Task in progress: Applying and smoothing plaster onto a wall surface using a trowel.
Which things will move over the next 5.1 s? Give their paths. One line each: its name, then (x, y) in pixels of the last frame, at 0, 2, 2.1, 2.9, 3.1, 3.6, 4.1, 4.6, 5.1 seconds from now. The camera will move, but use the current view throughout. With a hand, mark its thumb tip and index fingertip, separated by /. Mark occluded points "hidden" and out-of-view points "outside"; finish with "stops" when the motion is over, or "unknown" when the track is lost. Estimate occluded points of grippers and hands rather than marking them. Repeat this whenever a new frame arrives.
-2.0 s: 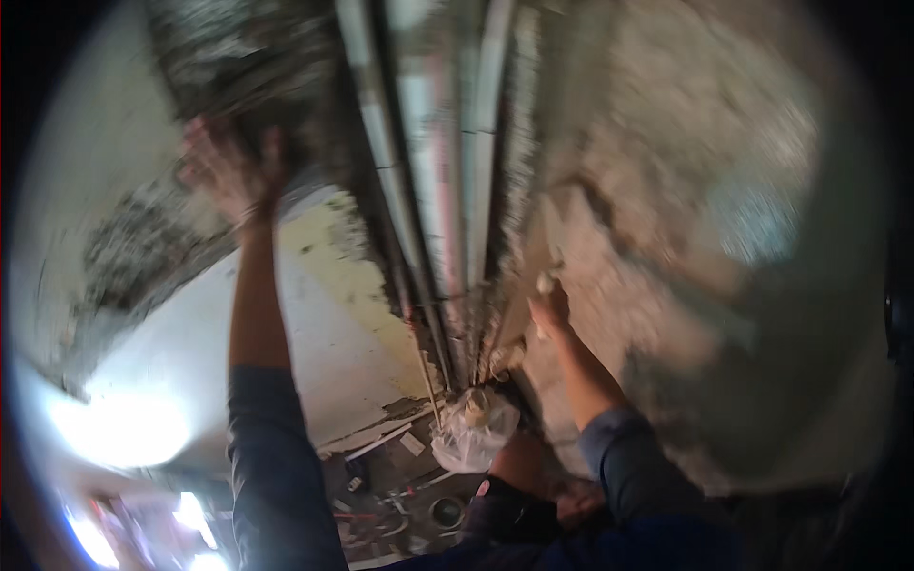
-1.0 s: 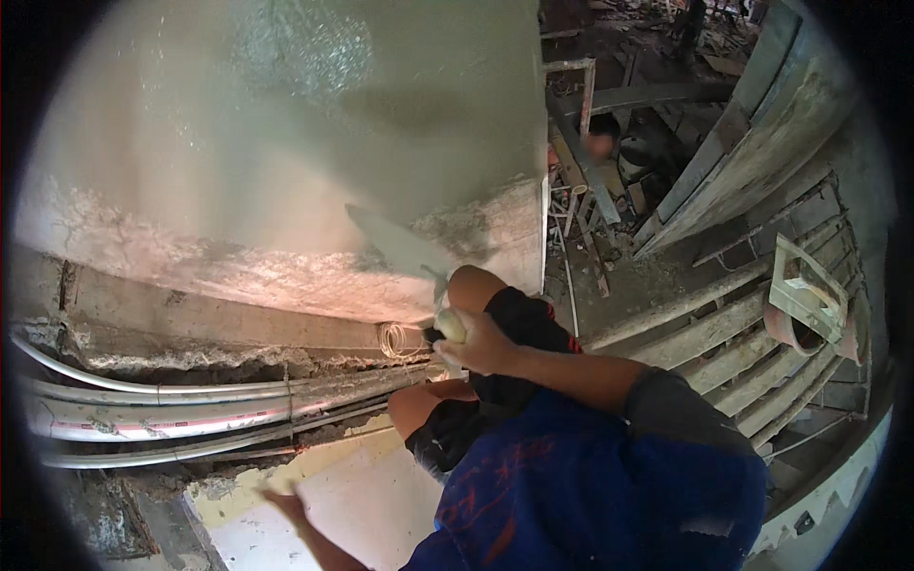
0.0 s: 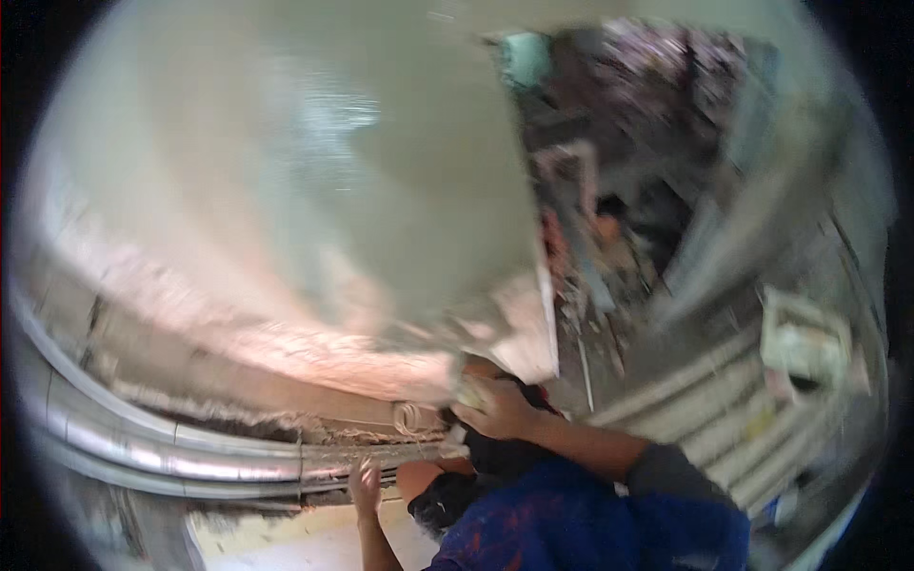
pointed steel trowel with pale handle: (460, 368) (308, 502) (304, 495) (230, 419) (215, 432) (219, 414) (219, 445) (223, 443) (231, 427)
rectangular plastering float: (804, 343) (804, 343) (804, 343) (808, 338) (794, 335) (790, 309) (741, 402) (719, 426) (719, 415)
left hand: (378, 475)/(367, 466) (356, 511)/(354, 510) (354, 508)/(351, 507) (281, 443)/(283, 441) (275, 448)/(272, 447) (283, 433)/(278, 430) (279, 451)/(275, 449) (286, 453)/(283, 452) (293, 442)/(291, 443)
right hand: (448, 409)/(447, 381) (418, 244)/(415, 183) (442, 242)/(446, 182) (812, 310)/(815, 324) (810, 311)/(807, 315) (765, 338)/(786, 324) (727, 433)/(737, 413) (705, 450)/(718, 429) (666, 451)/(681, 432)

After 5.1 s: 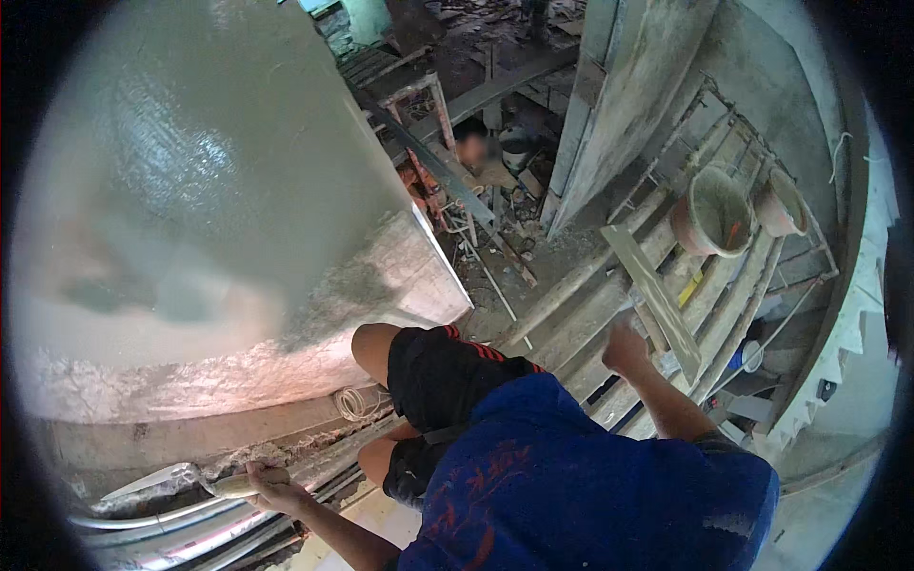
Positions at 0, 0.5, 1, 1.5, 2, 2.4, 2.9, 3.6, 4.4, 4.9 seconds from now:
pointed steel trowel with pale handle: (190, 475) (188, 445) (173, 482) (208, 512) (185, 469) (185, 467) (237, 387) (250, 418) (244, 384) (248, 364)
orange plaster bucket with wire handle: (713, 214) (735, 225) (714, 221) (698, 216) (661, 228) (596, 249) (386, 319) (284, 532) (293, 558) (289, 544)
left hand: (248, 464)/(247, 466) (240, 458)/(241, 461) (224, 492)/(234, 496) (235, 482)/(239, 486) (249, 466)/(249, 468) (249, 466)/(250, 466) (303, 427)/(298, 398) (318, 446)/(312, 433) (322, 439)/(290, 405) (324, 421)/(293, 389)
right hand: (611, 341)/(619, 318) (723, 183)/(735, 176) (701, 154)/(712, 149) (723, 147)/(728, 153) (748, 111)/(756, 115) (766, 70)/(761, 66) (434, 12)/(368, 17) (202, 356)/(211, 346) (273, 420)/(266, 397) (301, 421)/(303, 400)

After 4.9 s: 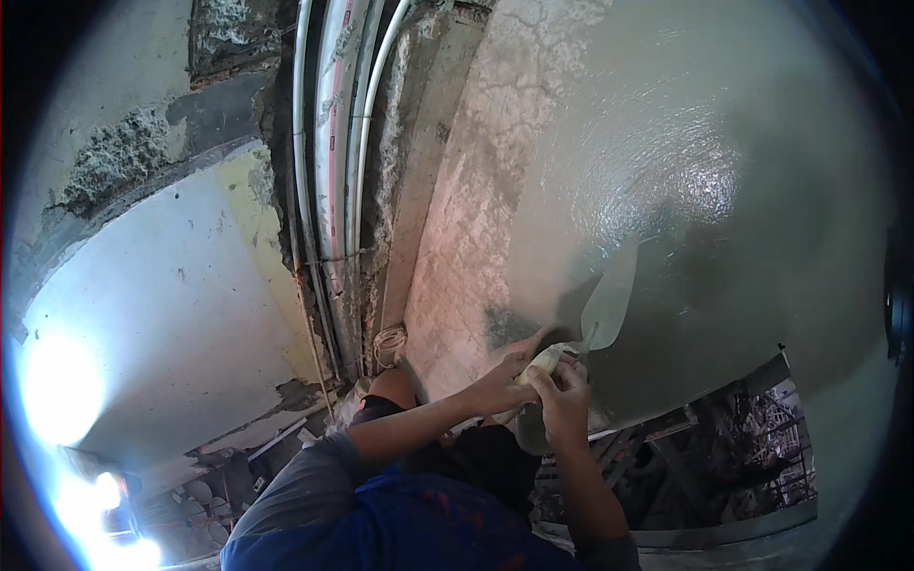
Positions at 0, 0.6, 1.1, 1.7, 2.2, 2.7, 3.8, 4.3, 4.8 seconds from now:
pointed steel trowel with pale handle: (588, 335) (608, 335) (559, 279) (501, 311) (429, 314) (401, 308) (528, 157) (545, 104) (511, 235)
orange plaster bucket with wire handle: (546, 393) (547, 380) (516, 383) (400, 294) (380, 270) (368, 251) (322, 314) (272, 356) (274, 346)
left hand: (542, 395)/(555, 365) (550, 400)/(535, 329) (539, 339)/(527, 335) (387, 263)/(384, 259) (383, 239)/(379, 236) (355, 229)/(349, 226) (290, 317)/(289, 321) (240, 365)/(241, 371) (241, 356)/(243, 363)
right hand: (535, 371)/(539, 369) (596, 364)/(582, 345) (546, 308)/(534, 300) (532, 343)/(547, 324) (453, 322)/(456, 313) (431, 331)/(432, 321) (520, 182)/(522, 189) (551, 112)/(553, 121) (520, 244)/(524, 254)

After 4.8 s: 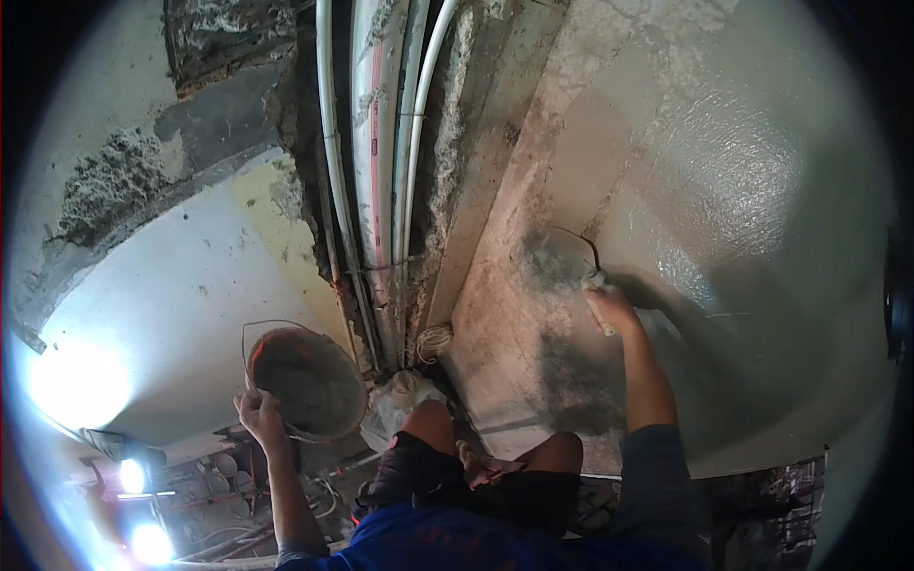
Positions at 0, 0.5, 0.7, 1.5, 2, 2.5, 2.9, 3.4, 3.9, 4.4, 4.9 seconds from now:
pointed steel trowel with pale handle: (583, 271) (649, 121) (553, 197) (769, 133) (507, 334) (499, 383) (469, 391) (518, 344) (569, 296) (542, 289) (540, 297)
orange plaster bucket with wire handle: (304, 385) (296, 394) (283, 404) (309, 378) (399, 330) (460, 358) (466, 344) (456, 316) (361, 350) (278, 402) (289, 395)
left hand: (268, 396)/(270, 404) (261, 404)/(261, 412) (245, 419)/(246, 428) (270, 383)/(271, 387) (353, 314)/(348, 313) (451, 315)/(443, 313) (438, 316)/(433, 311) (419, 303)/(419, 306) (316, 358)/(318, 362) (241, 409)/(243, 414) (244, 402)/(244, 406)
right hand: (592, 284)/(594, 295) (654, 139)/(643, 154) (549, 212)/(548, 234) (773, 141)/(757, 163) (565, 355)/(568, 338) (534, 401)/(531, 383) (505, 426)/(503, 406) (534, 400)/(536, 388) (564, 321)/(566, 327) (537, 299)/(541, 307) (542, 321)/(545, 318)

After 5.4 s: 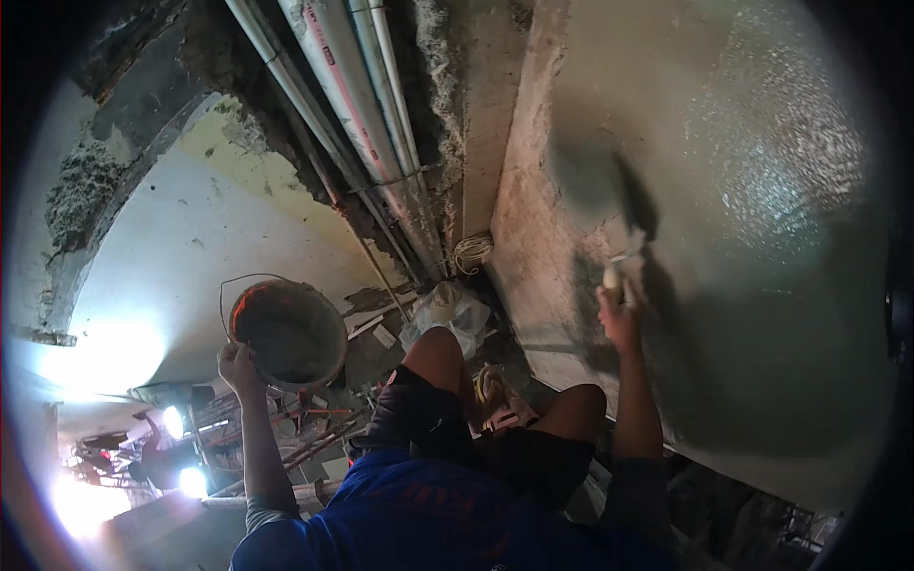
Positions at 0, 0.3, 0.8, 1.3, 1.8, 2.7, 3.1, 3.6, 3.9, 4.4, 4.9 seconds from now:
pointed steel trowel with pale handle: (623, 236) (633, 246) (634, 178) (464, 278) (505, 323) (578, 140) hidden hidden hidden hidden hidden
orange plaster bucket with wire handle: (287, 335) (289, 337) (296, 343) (332, 294) (411, 328) (408, 184) (366, 245) (297, 302) (285, 297) (297, 310) (308, 311)
left hand: (246, 347)/(244, 351) (246, 352)/(245, 357) (261, 349)/(262, 351) (279, 286)/(280, 289) (400, 289)/(396, 285) (349, 158)/(355, 163) (309, 243)/(309, 248) (252, 312)/(252, 321) (242, 314)/(242, 324) (255, 322)/(254, 332) (269, 315)/(266, 323)
right hand: (606, 285)/(614, 274) (623, 292)/(624, 289) (634, 223)/(635, 221) (530, 318)/(537, 292) (545, 348)/(544, 326) (598, 251)/(605, 220) unknown

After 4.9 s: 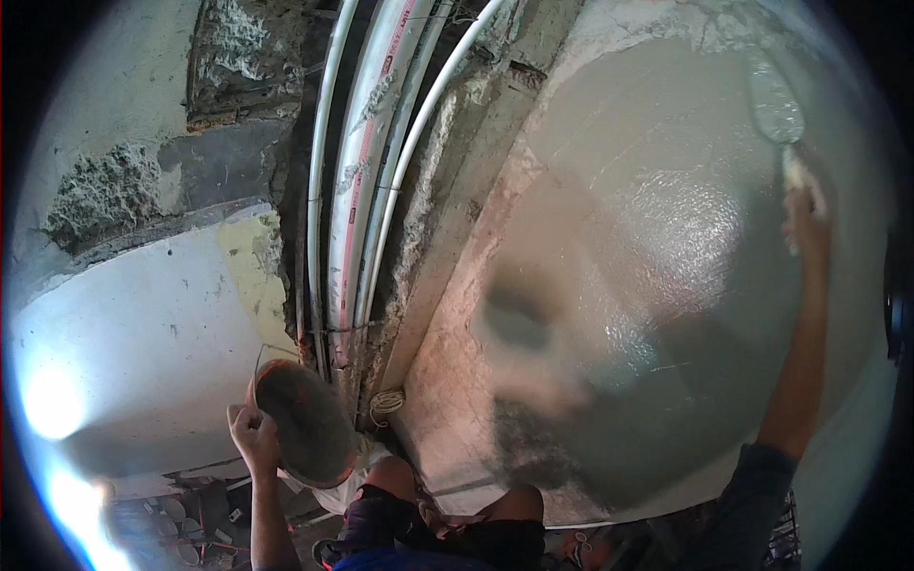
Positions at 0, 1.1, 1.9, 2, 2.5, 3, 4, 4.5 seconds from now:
pointed steel trowel with pale handle: (784, 140) (499, 386) (435, 431) (434, 418) (462, 351) (498, 286) (562, 164) (513, 274)
orange plaster bucket with wire handle: (303, 423) (445, 396) (434, 380) (425, 366) (360, 358) (292, 419) (301, 418) (288, 434)
left hand: (264, 420)/(260, 426) (415, 360)/(408, 359) (417, 351)/(413, 350) (396, 341)/(392, 341) (319, 360)/(318, 364) (253, 425)/(254, 433) (258, 420)/(255, 428) (246, 437)/(244, 446)
right hand: (789, 183)/(794, 169) (560, 401)/(559, 384) (461, 466)/(463, 447) (461, 461)/(462, 442) (471, 401)/(475, 391) (490, 317)/(493, 318) (569, 178)/(565, 184) (523, 287)/(523, 293)

